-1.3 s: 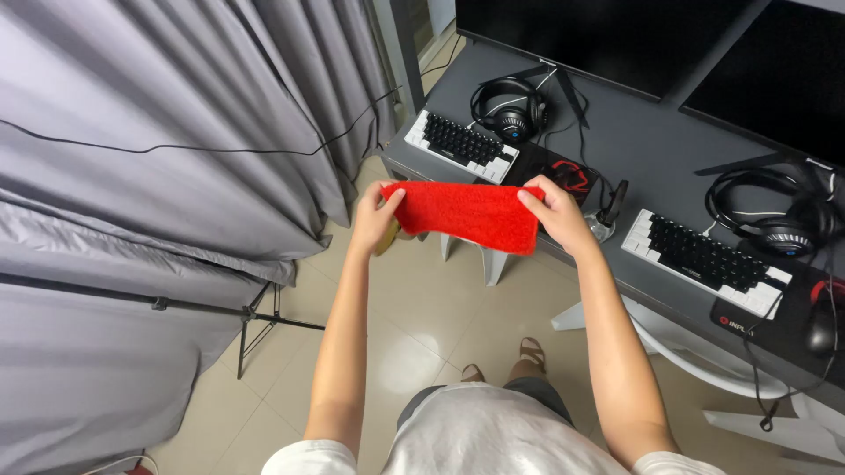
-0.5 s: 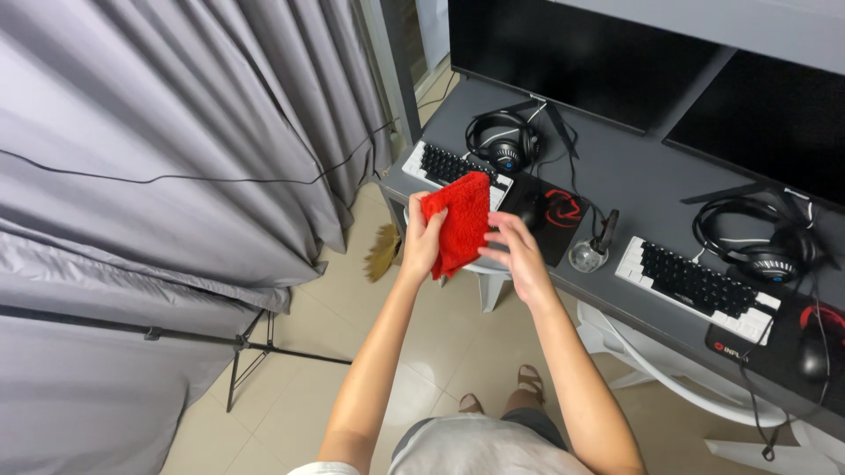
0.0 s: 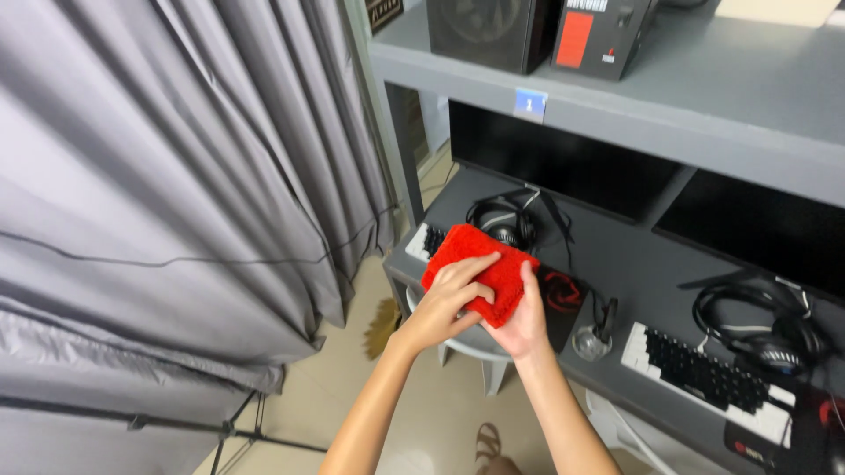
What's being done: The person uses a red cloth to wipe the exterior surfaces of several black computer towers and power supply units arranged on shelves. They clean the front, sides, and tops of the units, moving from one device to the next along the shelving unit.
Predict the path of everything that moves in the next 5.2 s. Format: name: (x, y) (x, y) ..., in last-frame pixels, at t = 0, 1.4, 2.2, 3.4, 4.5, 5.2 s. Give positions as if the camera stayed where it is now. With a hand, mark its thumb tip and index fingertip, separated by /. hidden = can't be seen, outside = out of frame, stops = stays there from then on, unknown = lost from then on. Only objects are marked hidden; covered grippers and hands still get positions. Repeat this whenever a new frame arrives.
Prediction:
red cloth: (481, 272) outside outside outside outside outside
left hand: (480, 317)/(486, 300) outside outside outside outside outside
right hand: (527, 262)/(487, 250) outside outside (411, 28)/outside (490, 41)/outside outside

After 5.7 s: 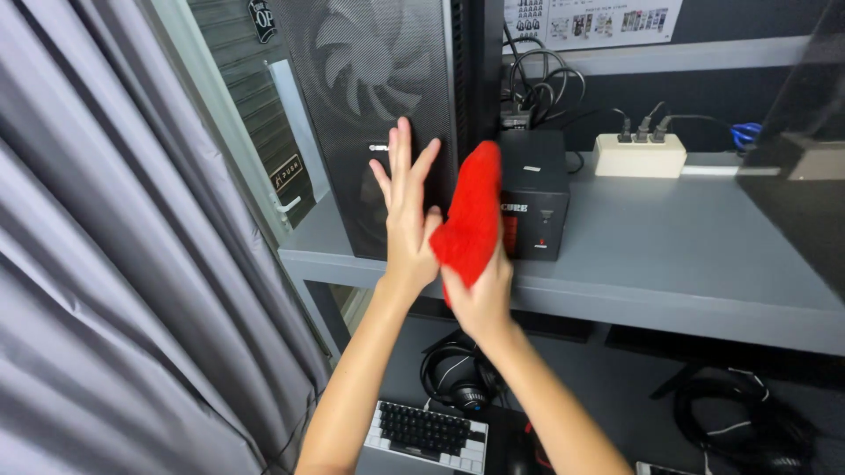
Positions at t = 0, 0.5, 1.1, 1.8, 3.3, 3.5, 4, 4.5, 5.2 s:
red cloth: (471, 218) (512, 151) (458, 18) outside (485, 97) (476, 116) (482, 90) (473, 9) (412, 122)
left hand: (445, 201)/(437, 141) (439, 173)/(434, 116) (459, 82)/(416, 30) (509, 39)/outside (518, 47)/outside (506, 110)/(472, 58) (488, 152)/(454, 96) (481, 148)/(444, 95) (359, 186)/(359, 139)
right hand: (444, 251)/(480, 202) (494, 196)/(526, 135) (442, 49)/outside outside (461, 93)/(495, 61) (453, 127)/(486, 75) (461, 89)/(491, 52) outside (414, 170)/(408, 88)

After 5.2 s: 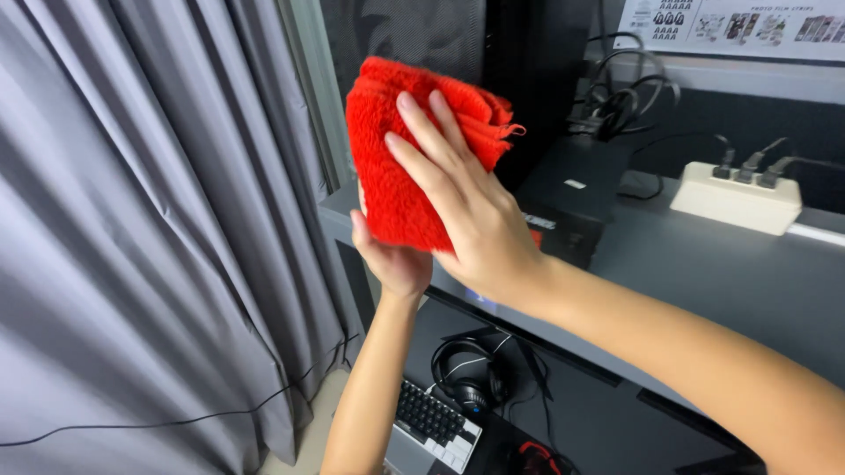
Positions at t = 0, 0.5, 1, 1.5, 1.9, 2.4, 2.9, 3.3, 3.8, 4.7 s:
red cloth: (420, 156) (359, 195) (288, 126) (355, 91) (427, 69) (388, 53) (406, 36) (499, 24) (477, 44) (477, 103)
left hand: (355, 209)/(374, 157) (324, 199)/(347, 170) (252, 137)/(283, 120) (351, 114)/(364, 77) (422, 43)/(442, 43) (404, 82)/(391, 35) (406, 34)/(418, 16) outside/(504, 7) (488, 27)/(498, 21) (478, 102)/(496, 95)
right hand: (406, 210)/(395, 133) (384, 161)/(365, 155) (369, 103)/(369, 86) (353, 103)/(338, 63) (370, 87)/(360, 45) (364, 67)/(343, 12) (384, 59)/(376, 10) (374, 65)/(338, 11) (382, 56)/(371, 24) (360, 61)/(361, 33)

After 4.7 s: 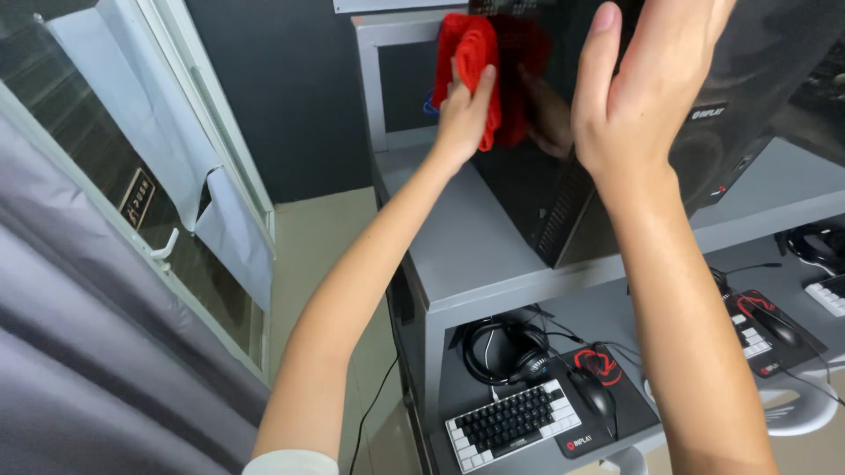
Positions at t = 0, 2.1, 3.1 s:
red cloth: (466, 77) (631, 51) (562, 190)
left hand: (488, 73)/(475, 63) (637, 25)/(622, 10) (503, 197)/(513, 168)
right hand: (611, 20)/outside (683, 82)/(680, 37) (640, 191)/(667, 95)

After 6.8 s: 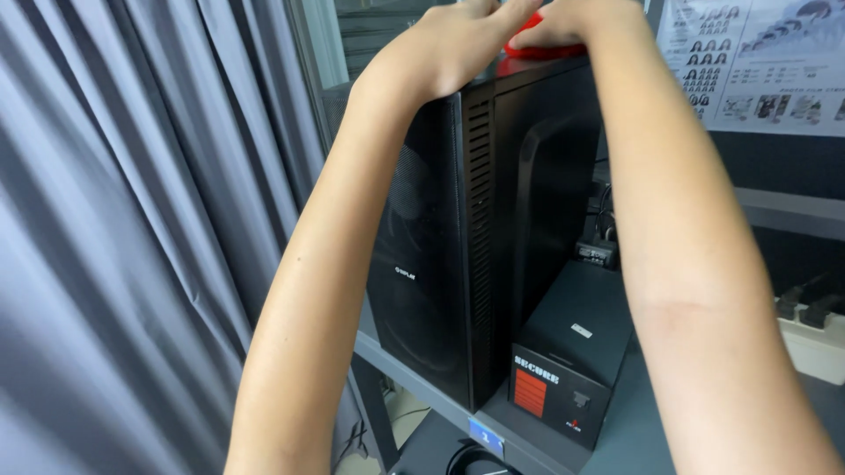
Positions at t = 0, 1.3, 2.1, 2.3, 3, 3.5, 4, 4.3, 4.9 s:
red cloth: (539, 37) hidden (619, 244) (619, 275) (616, 273) (645, 347) (690, 313) (700, 278) (669, 387)
left hand: (529, 2)/(501, 18) (594, 114)/(581, 102) (642, 379)/(567, 309) (648, 380)/(565, 309) (656, 388)/(562, 317) (654, 400)/(570, 335) (649, 368)/(645, 341) (646, 371)/(645, 341) (624, 373)/(642, 345)

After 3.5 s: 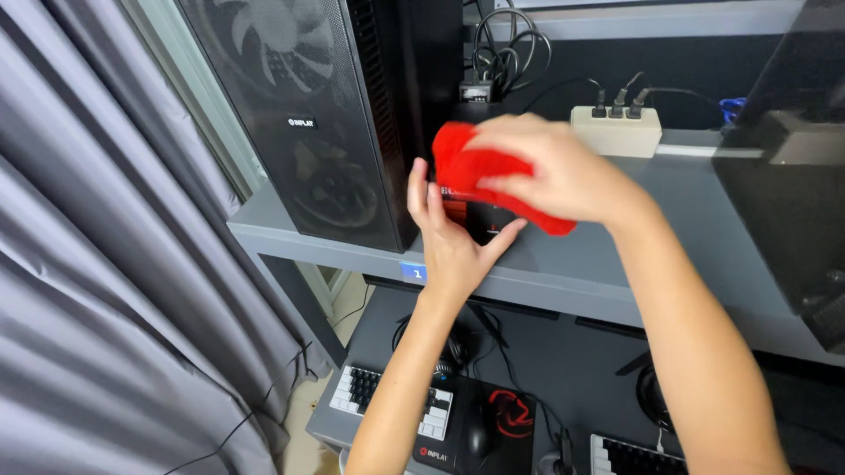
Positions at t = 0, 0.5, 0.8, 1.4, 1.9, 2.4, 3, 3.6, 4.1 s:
red cloth: (495, 175) (533, 150) (542, 127) (524, 209) (539, 196) (552, 222) (567, 242) (541, 263) (590, 242)
left hand: (514, 219)/(433, 179) (503, 193)/(496, 171) (502, 197)/(496, 173) (485, 201)/(494, 175) (450, 202)/(490, 158) (458, 179)/(490, 147) (452, 168)/(487, 149) (463, 177)/(494, 162) (465, 177)/(496, 163)
right hand: (484, 191)/(470, 151) (534, 133)/(537, 110) (541, 107)/(540, 99) (520, 205)/(536, 171) (511, 255)/(504, 212) (535, 263)/(515, 236) (555, 288)/(529, 259) (512, 299)/(502, 261) (587, 269)/(577, 235)

